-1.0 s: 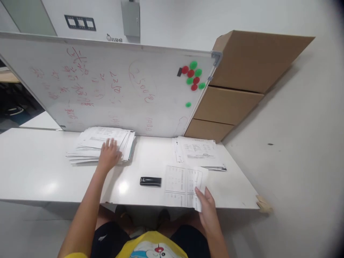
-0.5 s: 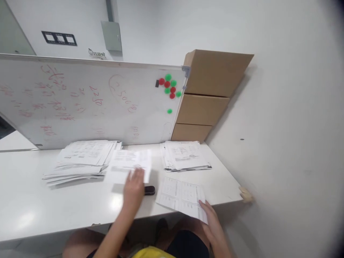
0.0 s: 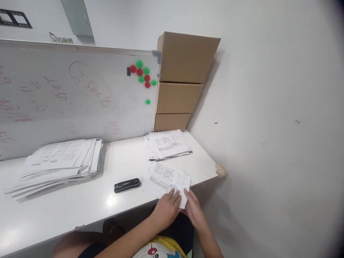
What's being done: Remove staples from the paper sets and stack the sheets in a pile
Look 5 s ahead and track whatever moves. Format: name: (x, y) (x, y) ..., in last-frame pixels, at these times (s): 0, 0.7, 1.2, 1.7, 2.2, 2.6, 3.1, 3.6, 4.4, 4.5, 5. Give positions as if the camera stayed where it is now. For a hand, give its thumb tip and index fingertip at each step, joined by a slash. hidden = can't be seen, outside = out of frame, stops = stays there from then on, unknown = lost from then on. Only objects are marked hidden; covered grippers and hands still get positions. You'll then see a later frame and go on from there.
white printed sheet with oval stamp: (169, 183) (177, 177) (162, 186) (159, 196) (160, 193) (160, 193) (156, 195) (157, 193) (166, 146) stops
white printed form: (59, 155) (59, 155) (59, 155) (59, 155) (59, 155) (59, 155) (59, 155) (59, 155) (59, 155) (59, 155) (61, 165)
left hand: (179, 210)/(182, 198) (154, 180)/(156, 174) (132, 187)/(132, 177) (129, 185)/(130, 179) (130, 187)/(131, 179) (130, 187)/(130, 179) (132, 188)/(132, 179) (132, 187)/(135, 180) (119, 187)/(120, 180) (100, 180)/(99, 173) (79, 177)/(83, 174)
right hand: (185, 189)/(180, 185) (188, 183)/(188, 178) (178, 188)/(177, 183) (175, 195)/(174, 190) (176, 190)/(175, 186) (177, 190)/(174, 187) (174, 191)/(170, 187) (173, 189)/(170, 185) (181, 143)/(181, 140) (181, 146)/(184, 138) (174, 174)/(178, 164)

